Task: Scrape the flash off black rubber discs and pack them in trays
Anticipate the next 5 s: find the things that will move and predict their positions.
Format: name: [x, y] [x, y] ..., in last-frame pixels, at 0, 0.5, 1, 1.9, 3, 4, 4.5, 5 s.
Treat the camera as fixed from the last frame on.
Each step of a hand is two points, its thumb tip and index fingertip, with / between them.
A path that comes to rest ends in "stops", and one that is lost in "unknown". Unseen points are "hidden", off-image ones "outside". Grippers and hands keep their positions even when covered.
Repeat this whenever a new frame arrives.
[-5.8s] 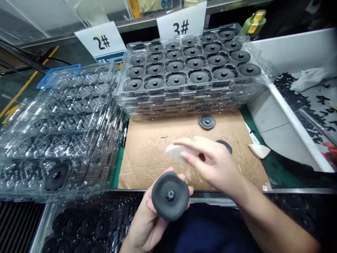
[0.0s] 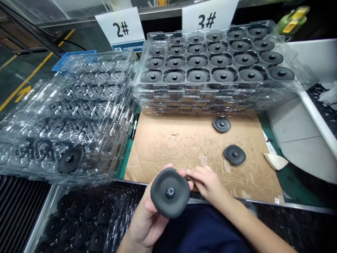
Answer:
black rubber disc: [170, 193] [177, 203] [176, 188] [167, 176] [176, 204] outside outside outside
cream wedge-shaped pad: hidden hidden [168, 171] [154, 196] [186, 162] stops
left hand: [148, 204]/[169, 169] [171, 198]/[179, 176] [166, 191]/[169, 161] [157, 199]/[164, 167] [184, 234]/[139, 185] outside outside outside
right hand: [196, 174]/[185, 169] [188, 196]/[169, 193] [188, 179]/[168, 176] [184, 209]/[165, 191] [197, 189]/[188, 177] unknown

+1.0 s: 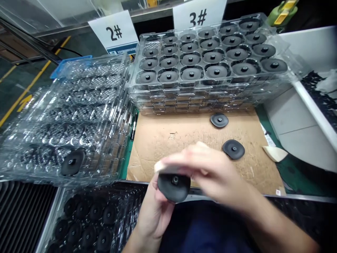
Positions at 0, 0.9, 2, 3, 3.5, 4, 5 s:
black rubber disc: [174, 184] [165, 173] [175, 199] outside outside outside hidden
cream wedge-shaped pad: [166, 168] [152, 193] [185, 160] stops
left hand: [162, 187]/[167, 159] [154, 195]/[162, 164] [182, 227]/[137, 183] outside outside outside unknown
right hand: [182, 174]/[163, 172] [178, 202]/[160, 186] [195, 185]/[186, 174] unknown

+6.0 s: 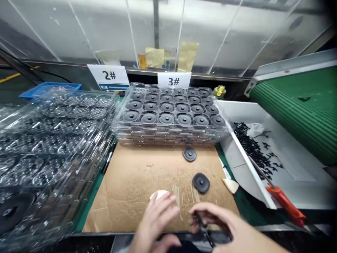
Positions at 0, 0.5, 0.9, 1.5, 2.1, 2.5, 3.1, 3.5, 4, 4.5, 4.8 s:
black rubber disc: [203, 229] [165, 235] [126, 205] [151, 200] [146, 207] [141, 199] [144, 210] [147, 218] [142, 209] [140, 199] [146, 193]
cream wedge-shaped pad: [160, 194] [160, 194] [159, 193] [138, 208] [138, 218] [153, 195] [148, 210] [180, 190] [150, 199] [160, 201] [135, 202]
left hand: [177, 244]/[177, 212] outside/[164, 217] [112, 214]/[119, 192] [144, 211]/[148, 188] [146, 208]/[146, 187] [143, 202]/[137, 179] unknown
right hand: outside/[194, 213] [165, 238]/[156, 209] [164, 196]/[158, 188] [148, 218]/[133, 206] [154, 218]/[140, 207] [167, 203]/[155, 192] [164, 211]/[150, 215] [179, 200]/[171, 191] [160, 206]/[146, 200] [166, 198]/[159, 193] [151, 207]/[140, 196]

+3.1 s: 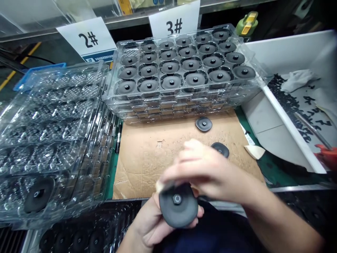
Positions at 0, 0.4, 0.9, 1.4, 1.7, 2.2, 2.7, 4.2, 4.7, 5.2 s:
black rubber disc: [159, 186] [163, 193] [157, 184] [153, 173] [159, 169] [150, 180] [150, 181] [167, 219] [168, 207] [170, 214]
cream wedge-shaped pad: [163, 186] [194, 164] [160, 176] [174, 173] [144, 181] [138, 188] [161, 201] [143, 213] [183, 164] [143, 216]
right hand: [181, 188]/[165, 194] [198, 173]/[188, 166] [176, 182]/[158, 178] [181, 170]/[174, 165] [165, 185]/[151, 175] [158, 197]/[139, 193] [178, 200]/[157, 202] [167, 197]/[148, 200] [189, 173]/[176, 167] [178, 198]/[154, 203]

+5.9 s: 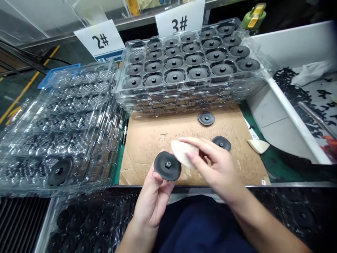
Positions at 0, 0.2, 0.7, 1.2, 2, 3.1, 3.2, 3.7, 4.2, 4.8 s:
black rubber disc: [167, 166] [163, 167] [170, 177] [173, 185] [169, 177] [172, 181] [173, 189] [173, 203] [186, 189] [69, 175]
cream wedge-shaped pad: [183, 151] [165, 183] [183, 171] [154, 167] [181, 155] stops
left hand: [156, 171]/[160, 152] [163, 172]/[162, 155] [161, 182]/[162, 156] [160, 183]/[172, 161] [151, 175]/[167, 157] [182, 200]/[147, 153] [182, 209]/[151, 154] [184, 237]/[160, 159] [198, 224]/[170, 152] [40, 186]/[68, 183]
right hand: [188, 155]/[178, 143] [169, 177]/[154, 175] [188, 175]/[174, 169] [179, 164]/[161, 160] [187, 190]/[172, 159] [185, 188]/[177, 179] [183, 196]/[175, 187] [182, 214]/[173, 210] [196, 198]/[193, 195] [194, 160]/[188, 156]

